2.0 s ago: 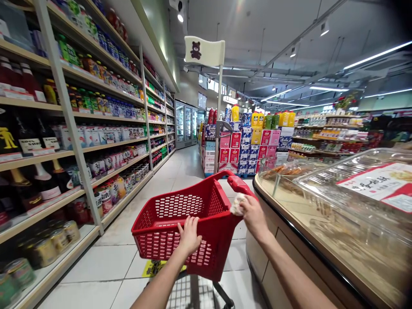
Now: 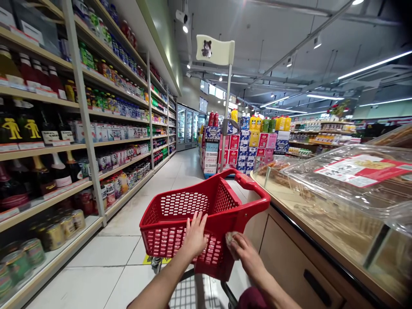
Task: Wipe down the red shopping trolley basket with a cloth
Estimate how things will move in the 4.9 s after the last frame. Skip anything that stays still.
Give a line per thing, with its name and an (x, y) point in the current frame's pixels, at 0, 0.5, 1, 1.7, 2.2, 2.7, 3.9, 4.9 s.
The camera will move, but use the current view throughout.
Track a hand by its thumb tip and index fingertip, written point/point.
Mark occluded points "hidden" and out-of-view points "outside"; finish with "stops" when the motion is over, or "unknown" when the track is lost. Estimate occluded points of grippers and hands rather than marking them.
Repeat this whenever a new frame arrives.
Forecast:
red shopping trolley: (198, 221) (198, 223) (201, 224) (201, 222) (204, 224) (204, 225) (209, 228) (214, 221)
white cloth: (230, 243) (237, 205) (256, 196) (215, 211) (186, 217) (171, 227) (182, 228) (186, 222)
left hand: (202, 238)/(205, 215) (196, 241)/(197, 218) (196, 245)/(198, 219) (208, 221)/(211, 206) (187, 223)/(194, 212) (174, 229)/(180, 219) (175, 231)/(184, 218) (185, 225)/(193, 213)
right hand: (241, 237)/(233, 232) (241, 208)/(235, 205) (253, 203)/(249, 198) (220, 220)/(216, 200) (233, 221)/(227, 200) (229, 223)/(222, 205) (232, 228)/(225, 215) (245, 224)/(238, 209)

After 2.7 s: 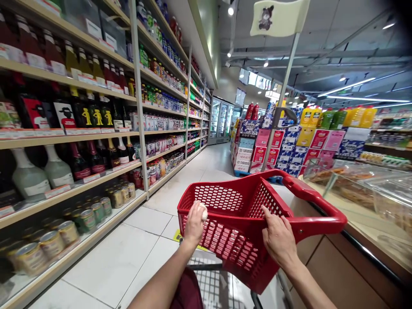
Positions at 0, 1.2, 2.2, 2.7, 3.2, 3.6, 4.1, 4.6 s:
red shopping trolley: (238, 221) (244, 226) (251, 221) (251, 217) (251, 216) (249, 217) (250, 219) (248, 223)
white cloth: (203, 213) (213, 218) (218, 213) (232, 214) (307, 232) (282, 229) (265, 218) (215, 234)
left hand: (206, 216)/(213, 208) (207, 218)/(216, 209) (217, 215)/(226, 206) (230, 218)/(239, 206) (294, 229)/(303, 219) (285, 256)/(298, 250) (263, 242)/(273, 240) (218, 242)/(225, 240)
right hand: (269, 228)/(263, 206) (274, 235)/(265, 218) (294, 236)/(285, 215) (316, 236)/(312, 214) (338, 237)/(336, 215) (342, 239)/(337, 217) (342, 242)/(336, 219) (303, 232)/(294, 214)

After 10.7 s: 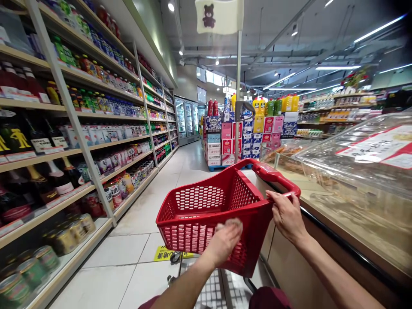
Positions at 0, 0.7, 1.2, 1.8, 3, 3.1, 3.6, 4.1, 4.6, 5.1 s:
red shopping trolley: (217, 216) (216, 213) (211, 218) (211, 218) (208, 215) (208, 214) (213, 226) (214, 226) (215, 223) (205, 217)
white cloth: (232, 225) (256, 210) (237, 209) (267, 194) (284, 184) (265, 196) (253, 211) (264, 199) (277, 189) (264, 189)
left hand: (235, 242)/(240, 237) (264, 233)/(269, 229) (234, 213)/(240, 197) (201, 222)/(200, 211) unknown
right hand: (273, 205)/(264, 192) (278, 199)/(270, 185) (236, 212)/(236, 200) (270, 194)/(263, 189) (278, 187)/(272, 180) (273, 190)/(268, 182) (255, 206)/(252, 207) (263, 211)/(257, 204) (272, 200)/(264, 195) (275, 202)/(265, 194)

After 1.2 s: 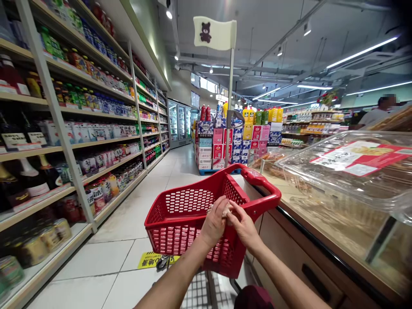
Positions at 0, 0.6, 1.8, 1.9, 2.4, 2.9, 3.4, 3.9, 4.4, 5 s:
red shopping trolley: (203, 220) (202, 221) (199, 218) (199, 218) (204, 229) (204, 229) (205, 226) (196, 220) (203, 218) (208, 228)
white cloth: (227, 211) (254, 198) (269, 189) (252, 200) (242, 214) (252, 203) (263, 194) (251, 193) (221, 213) (222, 213)
left hand: (224, 215)/(230, 200) (192, 226)/(192, 214) unknown
right hand: (226, 214)/(226, 203) (257, 198)/(251, 193) (264, 192)/(259, 185) (259, 194)/(255, 187) (244, 209)/(241, 210) (251, 214)/(246, 208) (259, 204)/(252, 199) (260, 205)/(252, 197) (234, 212)/(229, 208) (227, 220)/(222, 213)

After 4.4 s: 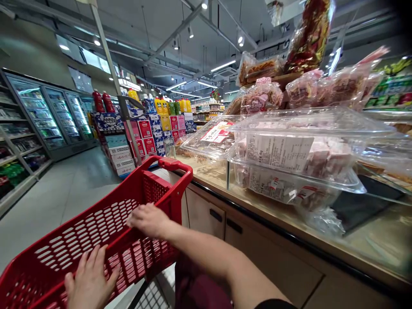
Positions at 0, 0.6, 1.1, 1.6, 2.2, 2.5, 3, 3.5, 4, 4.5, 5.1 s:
red shopping trolley: (113, 239) (122, 246) (124, 242) (123, 240) (122, 244) (121, 244) (122, 245) (122, 246) (123, 244) (122, 243) (126, 242)
white cloth: (131, 221) (134, 220) (118, 240) (75, 290) outside (80, 293) outside outside (63, 300) outside (65, 278)
left hand: (111, 261)/(105, 247) (106, 295)/(104, 260) (125, 258)/(117, 235) (62, 304)/(77, 273) outside/(47, 296) outside/(63, 289) outside/(37, 303) outside/(30, 306) outside/(53, 289) outside/(33, 303) (52, 308)/(69, 279)
right hand: (146, 212)/(141, 210) (140, 224)/(134, 220) (119, 239)/(120, 220) (129, 243)/(125, 231) (132, 246)/(127, 239) (134, 244)/(128, 238) stops

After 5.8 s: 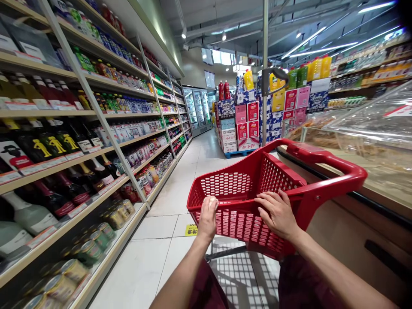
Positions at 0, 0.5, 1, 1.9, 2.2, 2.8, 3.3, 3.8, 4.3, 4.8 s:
white cloth: (211, 201) (201, 204) (192, 205) (268, 196) (249, 199) (320, 165) (315, 174) (295, 201) (291, 203) (305, 171)
left hand: (205, 211)/(209, 201) (201, 208)/(205, 200) (197, 207)/(202, 196) (221, 219)/(215, 201) (229, 218)/(225, 200) stops
right hand: (260, 207)/(253, 202) (259, 208)/(252, 202) (260, 209)/(254, 203) (267, 195)/(259, 190) (257, 196)/(252, 193) (314, 176)/(308, 167) (319, 194)/(316, 184) (307, 204)/(298, 199) (306, 202)/(298, 196) (304, 179)/(297, 175)

